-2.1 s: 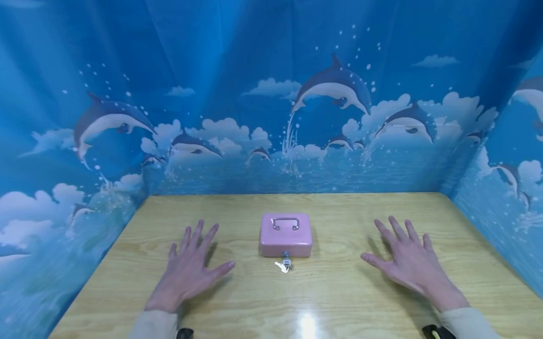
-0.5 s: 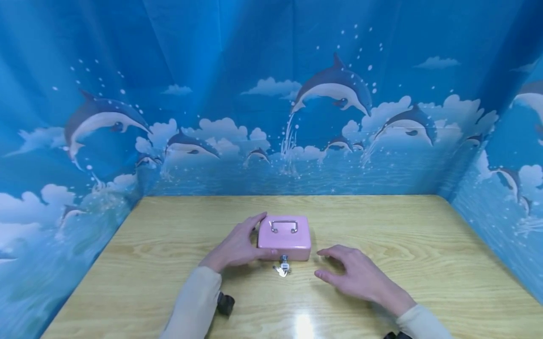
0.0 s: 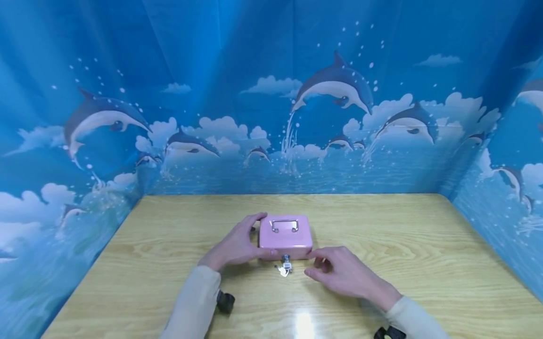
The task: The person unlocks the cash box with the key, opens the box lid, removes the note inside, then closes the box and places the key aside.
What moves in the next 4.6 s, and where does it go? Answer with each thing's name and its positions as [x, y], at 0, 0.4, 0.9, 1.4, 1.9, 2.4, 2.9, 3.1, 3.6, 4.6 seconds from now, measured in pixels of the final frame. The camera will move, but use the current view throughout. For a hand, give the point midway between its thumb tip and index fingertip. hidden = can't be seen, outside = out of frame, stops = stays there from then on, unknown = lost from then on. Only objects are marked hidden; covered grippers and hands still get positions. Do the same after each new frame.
right hand: [305, 267] [292, 269] [285, 269] [285, 269] [286, 269] [285, 266] [305, 245] stops

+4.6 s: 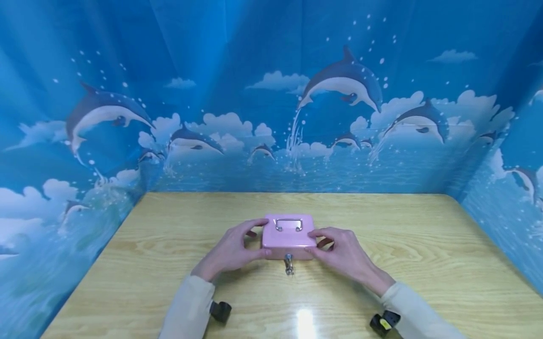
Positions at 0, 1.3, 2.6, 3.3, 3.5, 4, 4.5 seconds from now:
right hand: [309, 245] [288, 273] [308, 245] [307, 243] [308, 245] [291, 273] [292, 273]

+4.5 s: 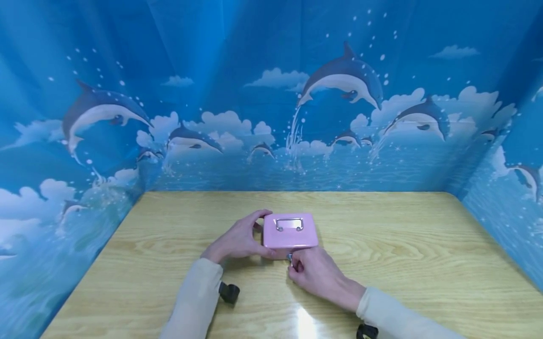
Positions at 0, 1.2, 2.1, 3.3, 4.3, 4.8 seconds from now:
left hand: [275, 233] [274, 222] [270, 204] [264, 195] [263, 212] [267, 236]
right hand: [292, 273] [291, 273] [315, 215] [311, 199] [314, 205] [304, 226]

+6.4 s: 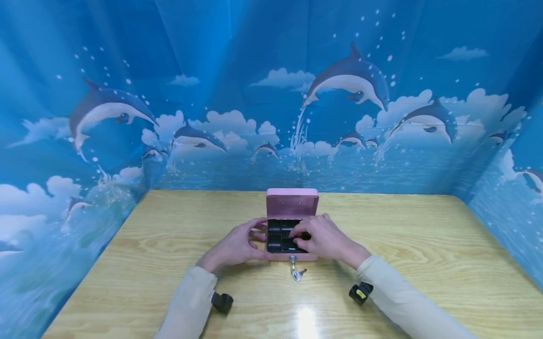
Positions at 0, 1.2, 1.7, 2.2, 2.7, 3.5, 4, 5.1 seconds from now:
black coin tray: [292, 236] [296, 233] [306, 232] [318, 234] [330, 233] [349, 227] [356, 222] [367, 212]
right hand: [291, 241] [299, 235] [309, 235] [321, 238] [333, 237] [352, 232] [360, 226] [370, 215]

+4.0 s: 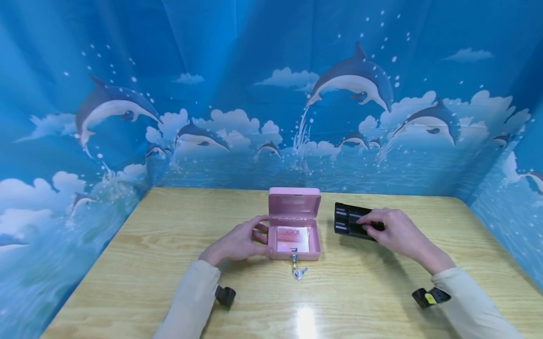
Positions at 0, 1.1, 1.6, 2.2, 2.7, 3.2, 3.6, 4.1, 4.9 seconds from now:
black coin tray: [358, 222] [369, 212] [371, 207] [374, 206] stops
right hand: [362, 226] [371, 215] [375, 211] [378, 209] [377, 208] [353, 216] [330, 227] [302, 232] [291, 232]

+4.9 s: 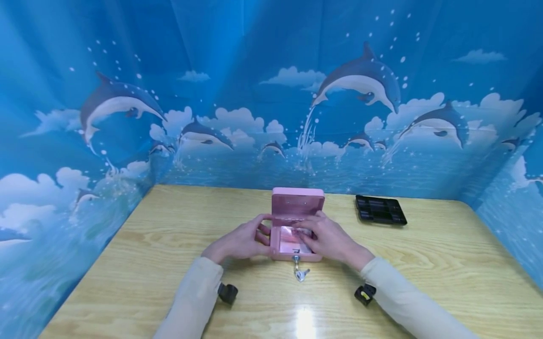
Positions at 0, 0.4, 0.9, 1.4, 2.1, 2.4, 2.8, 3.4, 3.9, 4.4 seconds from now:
folded pink 100 banknote: [294, 239] [296, 239] [302, 238] [332, 224] [358, 240] stops
right hand: [294, 232] [298, 234] [306, 226] [336, 213] [358, 227] [358, 230] [353, 232] [349, 230] [325, 232] [304, 233]

